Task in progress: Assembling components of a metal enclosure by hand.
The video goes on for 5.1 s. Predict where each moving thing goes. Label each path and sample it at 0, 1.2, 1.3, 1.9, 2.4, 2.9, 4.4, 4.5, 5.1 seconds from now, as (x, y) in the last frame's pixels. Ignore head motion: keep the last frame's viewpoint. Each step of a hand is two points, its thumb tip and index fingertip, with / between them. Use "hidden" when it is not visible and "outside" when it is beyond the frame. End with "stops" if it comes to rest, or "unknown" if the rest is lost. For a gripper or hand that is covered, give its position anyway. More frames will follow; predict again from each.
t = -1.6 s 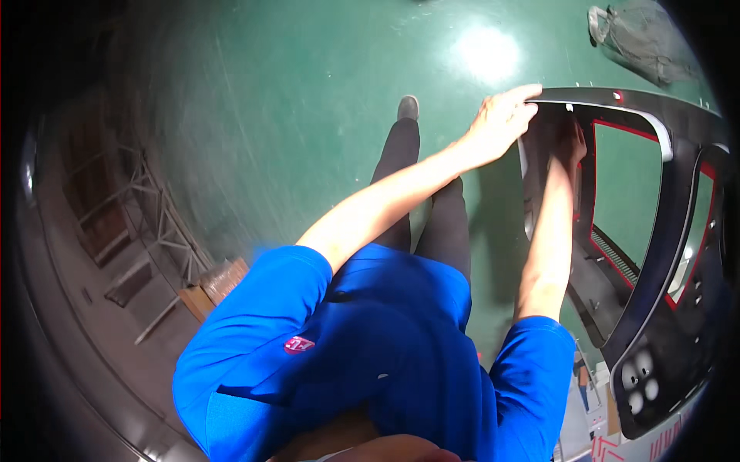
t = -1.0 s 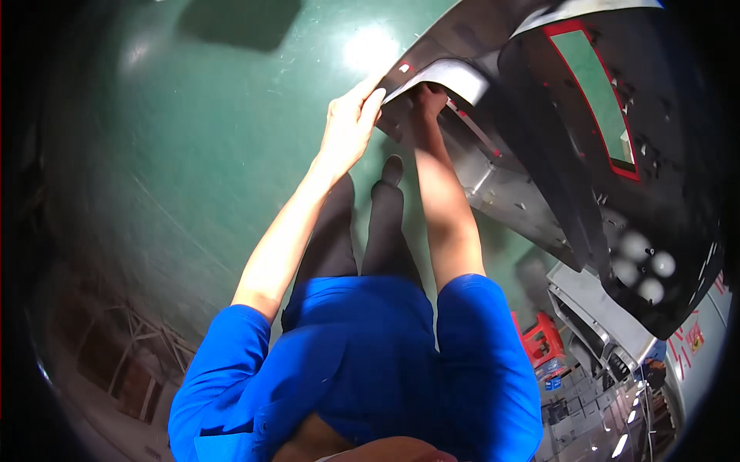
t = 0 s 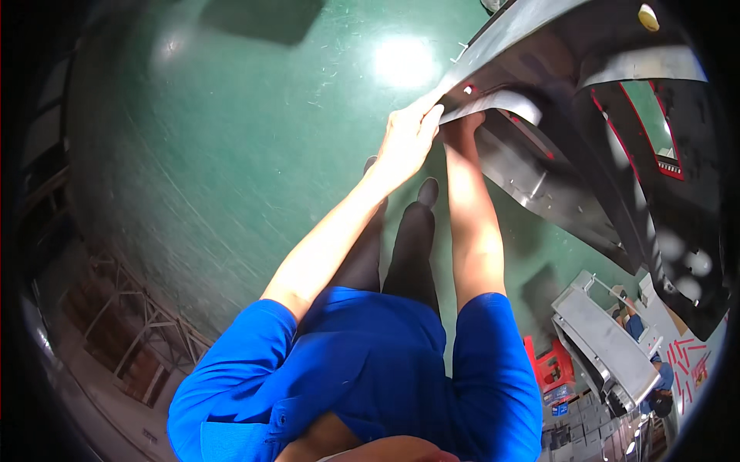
gray metal enclosure with red-taped windows: (584, 144) (539, 120) (537, 124) (526, 128) (508, 121) (489, 119) (491, 110) (495, 110) (515, 115)
handful of small masking caps: hidden (383, 155) hidden hidden hidden (398, 225) (422, 258) (425, 258) hidden
left hand: (435, 111)/(436, 90) (375, 117)/(409, 112) (370, 126)/(403, 119) (355, 168)/(389, 154) (364, 192)/(396, 175) (391, 202)/(405, 195) (406, 246)/(412, 221) (405, 250)/(413, 222) (437, 283)/(463, 253)
right hand: (460, 82)/(462, 81) (398, 161)/(403, 147) (381, 162)/(387, 149) (367, 205)/(370, 198) (386, 227)/(387, 219) (469, 153)/(470, 148) (477, 206)/(472, 206) (465, 243)/(461, 239) (467, 283)/(464, 281)

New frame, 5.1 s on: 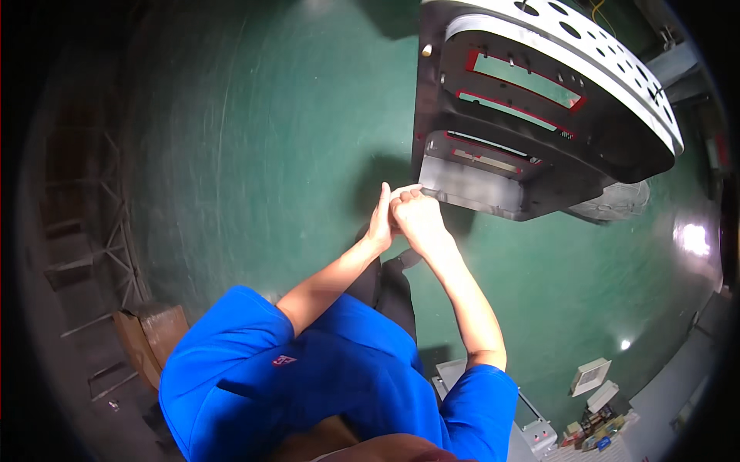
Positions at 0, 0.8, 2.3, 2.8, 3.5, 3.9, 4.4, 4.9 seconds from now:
gray metal enclosure with red-taped windows: (526, 115) (502, 119) (502, 119) (512, 144) (521, 174) (461, 107) stops
left hand: (383, 182)/(418, 188) (486, 125)/(490, 147) (452, 188)/(456, 199) (447, 199)/(446, 209) (434, 219)/(437, 238) (432, 190)/(450, 215) (467, 155)/(483, 192) (420, 155)/(438, 186)
right hand: (403, 211)/(403, 205) (518, 145)/(508, 135) (603, 282)/(603, 269) (602, 254)/(597, 249) (607, 224)/(608, 227) (487, 194)/(489, 175) (491, 162)/(489, 146) (619, 165)/(621, 156)

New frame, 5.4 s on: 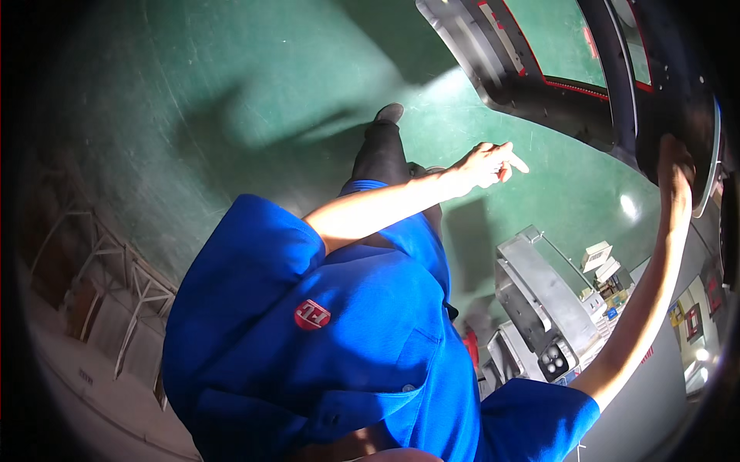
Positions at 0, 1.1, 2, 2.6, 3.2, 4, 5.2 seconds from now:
gray metal enclosure with red-taped windows: (543, 306) (543, 306) (543, 306) (546, 283) (546, 274) (539, 315) (551, 309)
handful of small masking caps: hidden (486, 244) (469, 299) (468, 296) (466, 293) (484, 299) hidden
left hand: (512, 146)/(522, 170) (502, 238)/(499, 248) (476, 302)/(480, 303) (472, 288)/(473, 289) (477, 290)/(478, 291) (493, 297)/(485, 299) (544, 290)/(557, 278)
right hand: (671, 154)/(673, 142) (498, 263)/(507, 263) (548, 336)/(553, 331) (568, 320)/(577, 325) (565, 317)/(567, 318) (541, 334)/(545, 334) (568, 313)/(568, 318)

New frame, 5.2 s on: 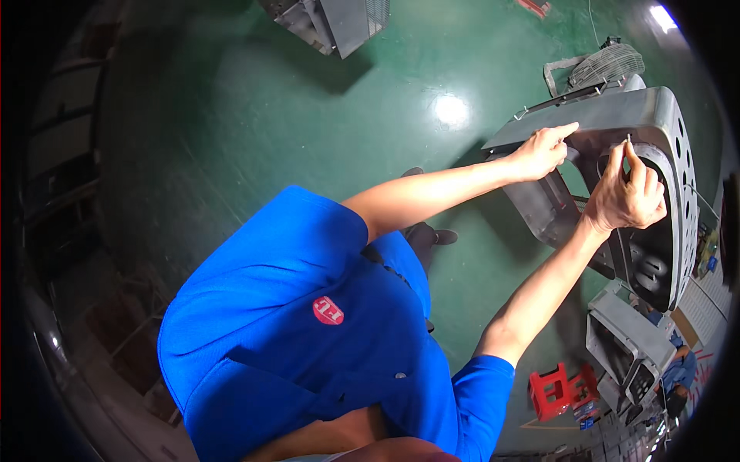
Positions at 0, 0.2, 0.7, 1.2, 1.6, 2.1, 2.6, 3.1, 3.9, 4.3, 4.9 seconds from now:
gray metal enclosure with red-taped windows: (613, 191) (608, 191) (617, 204) (596, 164) stops
handful of small masking caps: hidden hidden hidden hidden hidden (584, 211) (585, 213) (564, 235) (547, 301) (555, 327) (563, 357)
left hand: (563, 150)/(572, 125) (563, 159)/(573, 133) (536, 172)/(547, 147) (529, 243)/(563, 232) (588, 235)/(587, 216) (606, 197)/(604, 204) (604, 199)/(605, 207) (575, 226)/(579, 229) (556, 298)/(557, 303) (556, 337)/(552, 337) (571, 354)/(567, 358)
right hand: (622, 139)/(628, 147) (624, 144)/(628, 154) (573, 180)/(582, 184) (531, 239)/(534, 234) (608, 292)/(608, 287) (667, 271)/(669, 265) (678, 261)/(680, 258) (650, 265)/(653, 262) (558, 318)/(561, 317) (559, 351)/(562, 350) (568, 367)/(569, 366)

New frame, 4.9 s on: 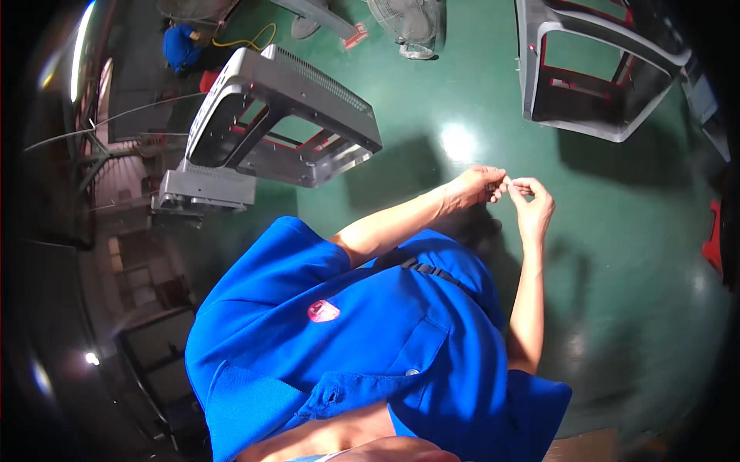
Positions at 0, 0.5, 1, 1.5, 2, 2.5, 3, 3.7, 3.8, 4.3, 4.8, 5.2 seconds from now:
gray metal enclosure with red-taped windows: (601, 64) (601, 64) (547, 49) (536, 25) (534, 8) (584, 8) (584, 8) (584, 8) (584, 8) outside outside (590, 12)
handful of small masking caps: (494, 188) (504, 87) (491, 91) (497, 87) (486, 92) hidden hidden hidden hidden hidden hidden hidden
left hand: (502, 171)/(507, 181) (515, 79)/(513, 63) (505, 82)/(499, 70) (506, 82)/(510, 74) (499, 84)/(500, 76) (599, 120)/(595, 131) (644, 114)/(651, 133) (581, 45)/(578, 38) (520, 39)/(507, 29) (531, 31)/(508, 10) (541, 34)/(514, 11) (544, 24)/(511, 10)
right hand: (511, 185)/(515, 183) (515, 127)/(513, 127) (515, 118)/(513, 119) (519, 118)/(519, 119) (519, 125)/(522, 125) (602, 141)/(605, 134) (661, 137)/(663, 132) (668, 147)/(670, 143) (662, 142)/(665, 137) outside outside outside

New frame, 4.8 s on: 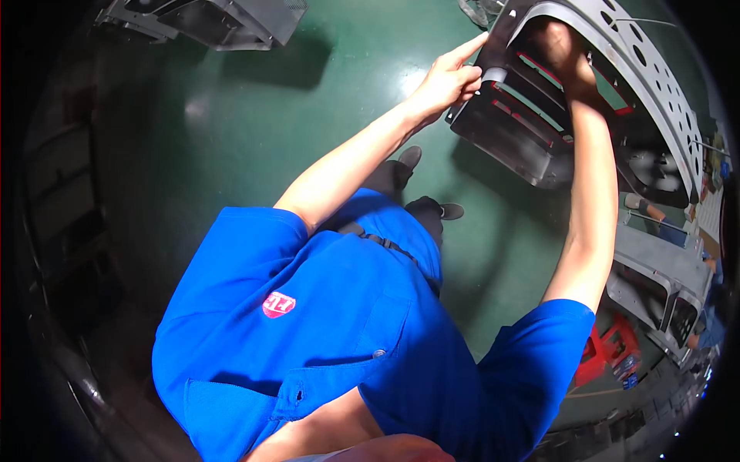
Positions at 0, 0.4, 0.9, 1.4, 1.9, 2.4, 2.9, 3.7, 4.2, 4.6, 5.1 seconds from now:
gray metal enclosure with red-taped windows: (578, 104) (561, 111) (561, 111) (566, 118) (548, 105) (525, 104) (484, 122) (499, 79) stops
left hand: (478, 77)/(486, 40) (494, 75)/(486, 37) (494, 55)/(490, 24) (491, 37)/(493, 15) (465, 46)/(463, 13) (452, 110)/(448, 71) (434, 197)/(431, 154) (516, 266)/(519, 247) (556, 295)/(560, 294) (628, 274)/(630, 270) (650, 285)/(658, 270)
right hand: (547, 40)/(546, 27) (552, 30)/(552, 17) (543, 25)/(548, 10) (569, 81)/(568, 66) (476, 173)/(476, 169) (459, 134)/(458, 132) (446, 140)/(449, 139) (499, 265)/(501, 261) (573, 328)/(573, 323) (639, 317)/(640, 317) (678, 293)/(677, 296)

